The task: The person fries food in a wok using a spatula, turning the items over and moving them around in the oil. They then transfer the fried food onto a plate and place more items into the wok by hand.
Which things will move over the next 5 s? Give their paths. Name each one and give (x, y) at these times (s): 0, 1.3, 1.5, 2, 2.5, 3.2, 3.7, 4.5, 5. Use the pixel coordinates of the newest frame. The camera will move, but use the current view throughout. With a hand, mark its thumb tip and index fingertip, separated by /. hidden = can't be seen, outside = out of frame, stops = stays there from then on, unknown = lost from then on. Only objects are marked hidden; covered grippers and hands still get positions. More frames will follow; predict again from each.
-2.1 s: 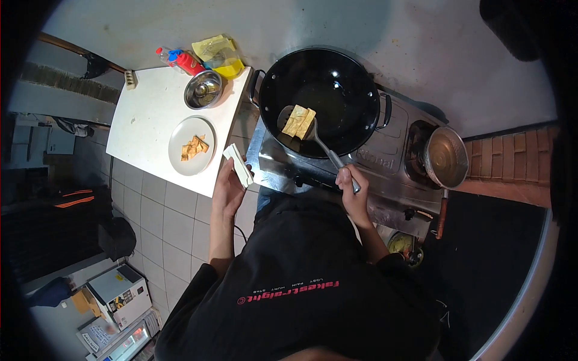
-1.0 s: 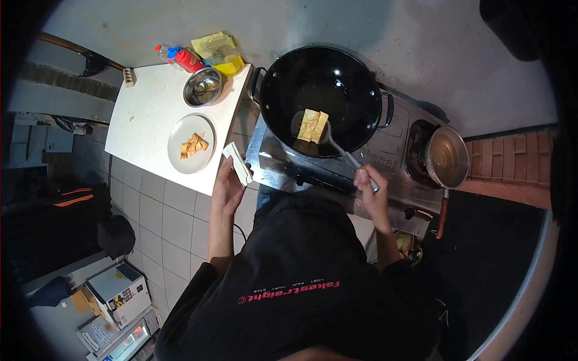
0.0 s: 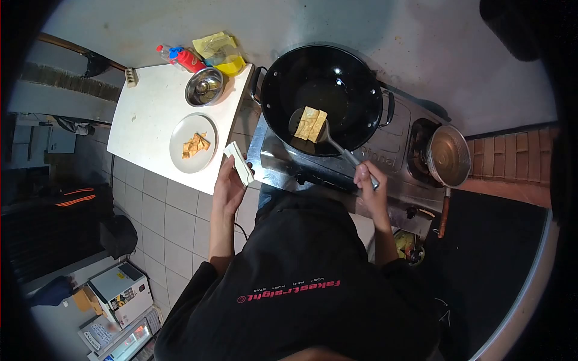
metal slotted spatula: (335, 144) (334, 146) (343, 148) (347, 146) (341, 145) (340, 145) (340, 146) (330, 148) (353, 147)
golden fried tofu slices: (311, 125) (312, 126) (319, 128) (322, 126) (317, 126) (316, 127) (315, 126) (308, 126) (326, 128)
stack of white raw tofu slices: (239, 162) (244, 159) (244, 159) (246, 159) (247, 160) (241, 160) (239, 163) (224, 155) (227, 153)
left hand: (230, 157)/(240, 154) (237, 153)/(245, 149) (237, 153)/(246, 150) (238, 153)/(248, 151) (239, 154)/(249, 152) (231, 154)/(241, 151) (229, 157)/(238, 154) (215, 148)/(224, 146) (219, 147)/(228, 144)
right hand: (361, 167)/(357, 177) (360, 170)/(358, 181) (370, 171)/(367, 183) (373, 167)/(370, 178) (368, 167)/(367, 178) (369, 166)/(368, 178) (366, 167)/(363, 178) (356, 174)/(352, 182) (386, 165)/(381, 180)

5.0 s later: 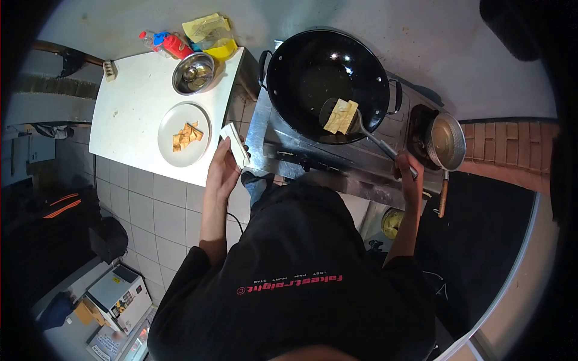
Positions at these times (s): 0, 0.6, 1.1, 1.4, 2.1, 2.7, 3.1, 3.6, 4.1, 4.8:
metal slotted spatula: (368, 135) (348, 130) (354, 133) (358, 133) (333, 105) (172, 125) (161, 137) (158, 117) (340, 71) (356, 49)
golden fried tofu slices: (341, 116) (318, 113) (326, 116) (331, 117) (296, 88) (159, 128) (149, 140) hidden hidden hidden
stack of white raw tofu slices: (236, 145) (243, 144) (238, 140) (228, 142) (207, 147) (140, 210) (130, 218) (129, 197) (169, 142) (230, 169)
right hand: (402, 154)/(396, 168) (384, 145)/(379, 156) (390, 152)/(384, 162) (394, 149)/(390, 162) (389, 123)/(383, 138) (184, 117)/(192, 128) (168, 143)/(172, 141) (169, 124)/(177, 129) (379, 82)/(382, 84) (388, 56)/(378, 50)

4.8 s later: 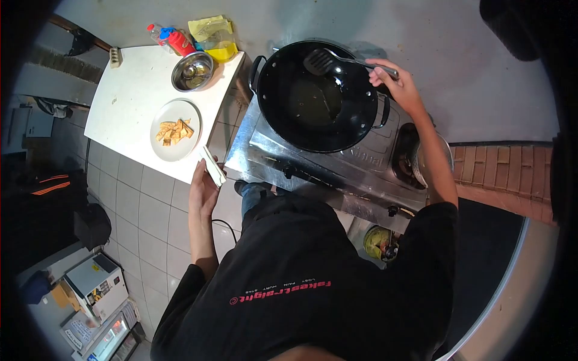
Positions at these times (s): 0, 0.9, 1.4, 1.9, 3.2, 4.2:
metal slotted spatula: (345, 60) (332, 71) (348, 67) (357, 78) (351, 96) (339, 109)
stack of white raw tofu slices: (212, 166) (222, 166) (222, 164) (223, 160) (190, 129) (190, 131)
left hand: (202, 161)/(210, 157) (211, 160)/(219, 156) (211, 158)/(218, 155) (212, 153)/(223, 152) (184, 122)/(194, 120) (183, 125)/(192, 122)
right hand: (377, 69)/(367, 63) (358, 65)/(354, 62) (376, 66)/(370, 62) (382, 83)/(383, 75) (364, 123)/(373, 123) (357, 131)/(362, 130)

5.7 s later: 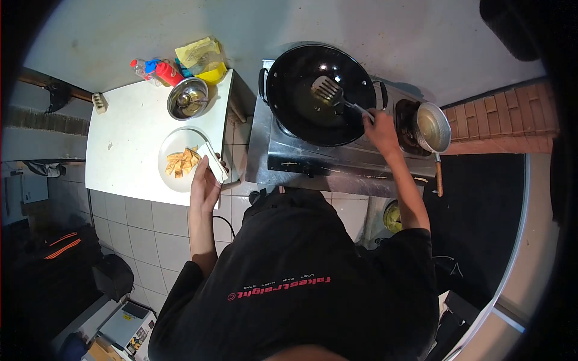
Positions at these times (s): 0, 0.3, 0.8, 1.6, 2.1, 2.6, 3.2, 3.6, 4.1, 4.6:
metal slotted spatula: (345, 103) (339, 111) (339, 113) (333, 133) (335, 138) (257, 86) (192, 102) (193, 96) (199, 98) (249, 79)
stack of white raw tofu slices: (212, 162) (214, 161) (215, 160) (212, 163) (211, 164) (169, 191) (150, 240) (146, 232) (150, 227) (168, 184)
left hand: (204, 157)/(213, 153) (206, 156)/(215, 152) (207, 156)/(215, 151) (203, 158)/(212, 155) (202, 161)/(210, 156) (160, 189)/(167, 182) (142, 239)/(147, 233) (138, 233)/(143, 227) (143, 227)/(147, 220) (159, 181)/(167, 176)
right hand: (365, 114)/(367, 114) (362, 122)/(363, 121) (364, 126)/(365, 124) (357, 161)/(359, 153) (360, 162)/(361, 157) (292, 98)/(298, 98) (209, 114)/(204, 103) (209, 111)/(203, 99) (216, 113)/(211, 99) (293, 98)/(289, 86)

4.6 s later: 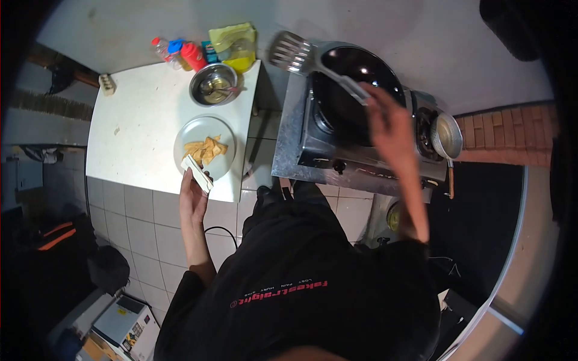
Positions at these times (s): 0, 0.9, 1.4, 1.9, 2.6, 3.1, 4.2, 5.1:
metal slotted spatula: (327, 72) (376, 99) (375, 85) (392, 82) (365, 103) (359, 111) (378, 123) (378, 133)
stack of white raw tofu slices: (198, 173) (244, 156) (238, 155) (236, 152) (239, 146) (238, 149) (249, 152) (247, 154)
left hand: (188, 170)/(196, 164) (237, 151)/(243, 146) (230, 151)/(237, 145) (228, 148)/(234, 141) (231, 141)/(238, 136) (230, 142)/(237, 138) (242, 145)/(249, 142) (240, 149)/(248, 145)
right hand: (371, 99)/(364, 87) (402, 93)/(395, 94) (406, 77)/(396, 80) (418, 91)/(413, 89) (388, 119)/(384, 117) (386, 130)/(380, 128) (400, 141)/(396, 137) (401, 156)/(397, 150)

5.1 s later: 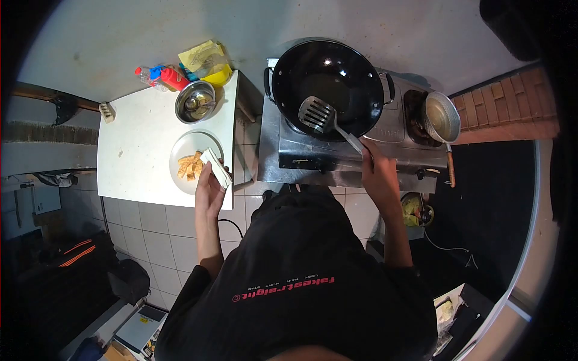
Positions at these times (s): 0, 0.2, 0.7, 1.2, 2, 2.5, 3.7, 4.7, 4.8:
metal slotted spatula: (337, 128) (338, 128) (329, 121) (318, 124) (259, 74) (192, 98) (213, 98) (402, 85) (402, 83)
stack of white raw tofu slices: (216, 167) (218, 166) (211, 167) (206, 166) (190, 177) (170, 222) (171, 200) (323, 121) (326, 119)
left hand: (208, 164)/(216, 159) (209, 162)/(217, 157) (202, 163)/(211, 158) (197, 162)/(205, 156) (181, 175)/(188, 168) (162, 222)/(166, 216) (162, 199)/(168, 192) (326, 126)/(311, 111) (328, 124)/(317, 110)
right hand: (365, 150)/(363, 143) (367, 146)/(365, 140) (368, 124)/(361, 127) (366, 127)/(356, 130) (311, 79)/(300, 82) (208, 107)/(211, 105) (259, 119)/(250, 122) (433, 121)/(423, 121) (432, 119)/(422, 119)

